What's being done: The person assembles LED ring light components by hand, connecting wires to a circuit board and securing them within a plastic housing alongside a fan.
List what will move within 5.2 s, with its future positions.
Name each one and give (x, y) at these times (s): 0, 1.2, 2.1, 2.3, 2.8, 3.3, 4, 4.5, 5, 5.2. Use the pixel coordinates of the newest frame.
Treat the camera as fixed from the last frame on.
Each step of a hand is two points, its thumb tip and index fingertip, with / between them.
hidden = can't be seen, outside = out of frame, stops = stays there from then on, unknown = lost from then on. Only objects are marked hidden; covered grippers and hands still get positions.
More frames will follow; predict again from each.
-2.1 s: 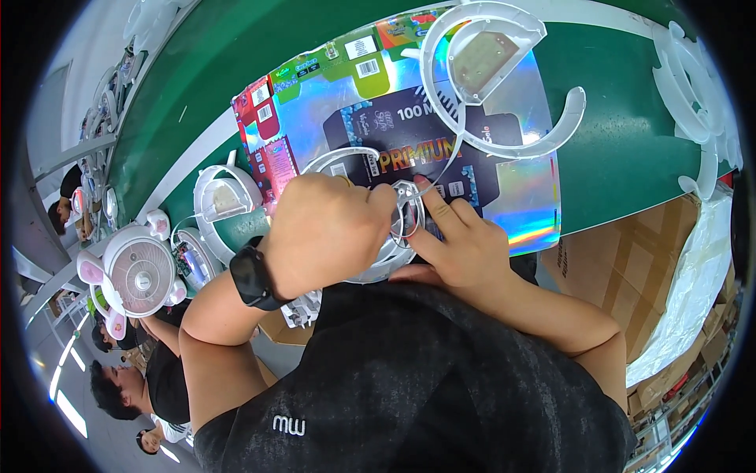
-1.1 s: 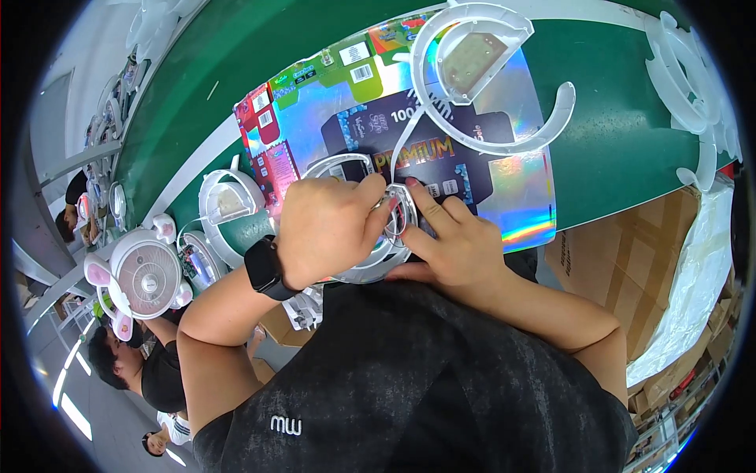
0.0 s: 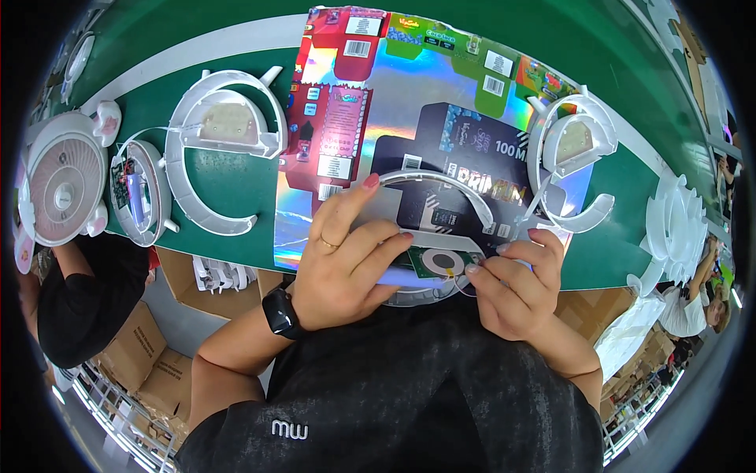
left hand: (390, 273)/(402, 238) (395, 241)/(400, 228) (400, 239)/(391, 233) (398, 241)/(389, 234) (400, 240)/(390, 235) (403, 240)/(393, 232) stops
right hand: (474, 282)/(471, 270) (456, 265)/(459, 242) (461, 264)/(455, 243) (462, 264)/(452, 243) (460, 265)/(451, 243) (461, 260)/(451, 239) (462, 265)/(447, 246) (456, 251)/(442, 229) (465, 255)/(450, 238) (466, 258)/(450, 241)

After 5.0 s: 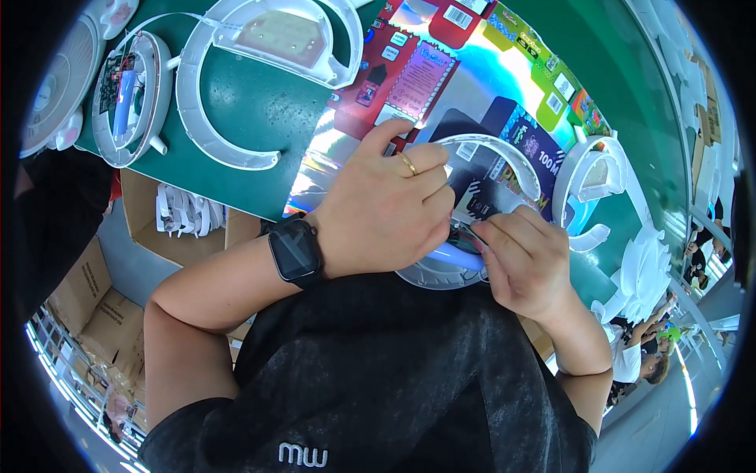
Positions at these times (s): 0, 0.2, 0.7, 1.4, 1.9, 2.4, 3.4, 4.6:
white ring housing with circuit board and battery: (461, 222) (460, 223) (460, 224) (461, 228) (461, 230) (460, 228) (479, 239) (468, 228)
left hand: (434, 212)/(430, 203) (435, 213)/(430, 203) (435, 216)/(431, 205) (438, 223)/(432, 217) (440, 214)/(436, 209) (441, 203)/(435, 195) (457, 232)/(472, 216) (438, 253)/(461, 239)
right hand: (486, 248)/(481, 229) (486, 250)/(481, 231) (485, 248)/(480, 230) (483, 262)/(474, 232) (479, 254)/(482, 247) (487, 243)/(490, 232) (556, 273)/(579, 261) (498, 265)/(507, 246)

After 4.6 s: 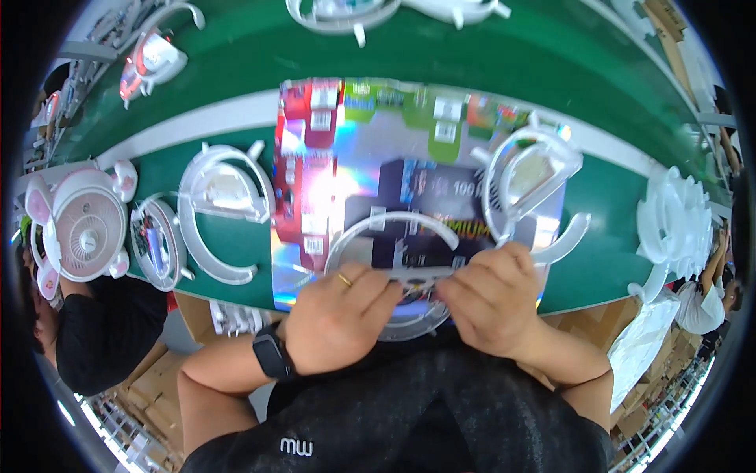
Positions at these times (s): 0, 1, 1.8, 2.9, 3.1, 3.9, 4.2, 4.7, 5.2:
white ring housing with circuit board and battery: (408, 281) (408, 272) (371, 276) (154, 251) stops
white ring housing with LED panel: (532, 183) (532, 183) (537, 191) (145, 221) stops
red-lit ring housing with battery: (144, 65) (144, 65) (144, 65) (144, 65) (144, 65) outside outside (344, 195) (349, 194)
white ring housing with LED panel: (169, 50) (169, 50) (169, 50) (169, 50) (169, 50) outside (420, 12) (473, 280) (459, 295)
white ring housing with circuit board and battery: (343, 9) (343, 9) (343, 9) (343, 9) (567, 38) (589, 50) (604, 52) (588, 144) (591, 197)
white ring housing with LED panel: (458, 7) (458, 7) (458, 7) (458, 7) (625, 67) (645, 85) (649, 105) (644, 210) (623, 243)
left hand: (386, 309)/(396, 293) (381, 287)/(383, 271) (298, 253)/(294, 247) (113, 258)/(88, 242) (286, 159)/(252, 87) (354, 29)/(362, 10) (361, 10)/(369, 2) (395, 263)/(404, 253) (393, 265)/(403, 243)
right hand: (453, 304)/(447, 285) (467, 280)/(464, 270) (591, 158)/(590, 139) (436, 45)/(443, 1) (545, 57)/(571, 27) (573, 77)/(581, 57) (585, 71)/(593, 55) (568, 190)/(581, 162) (423, 323)/(439, 299)

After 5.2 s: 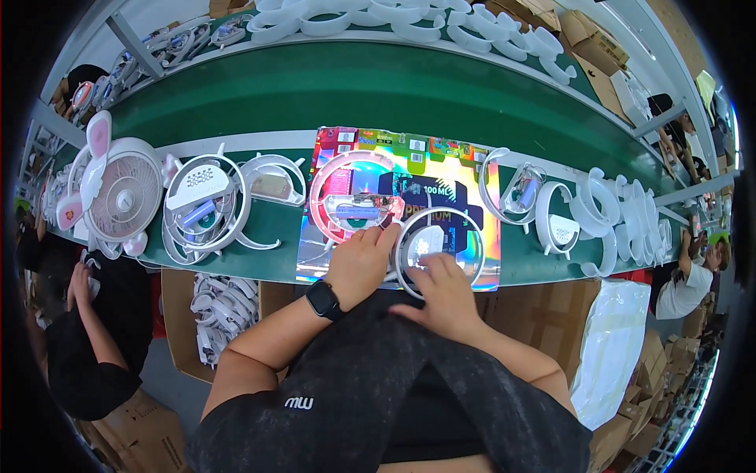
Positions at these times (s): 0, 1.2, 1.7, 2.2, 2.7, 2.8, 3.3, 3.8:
red-lit ring housing with battery: (356, 201) (345, 232) (353, 223) (354, 218) (362, 210) (363, 211) (373, 221) (378, 222)
white ring housing with LED panel: (435, 248) (434, 176) stops
left hand: (386, 248)/(393, 227) (376, 273)/(389, 235) (390, 263)/(387, 224) (384, 260)/(388, 224) (392, 248)/(392, 230) (393, 251)/(392, 232) (396, 263)/(390, 258) (397, 265)/(390, 245)
right hand: (411, 296)/(422, 268) (404, 257)/(410, 248) (409, 245)/(403, 242) (407, 258)/(402, 250) (419, 247)/(409, 234) (417, 244)/(406, 231) (429, 216)/(429, 208) (410, 255)/(410, 248)

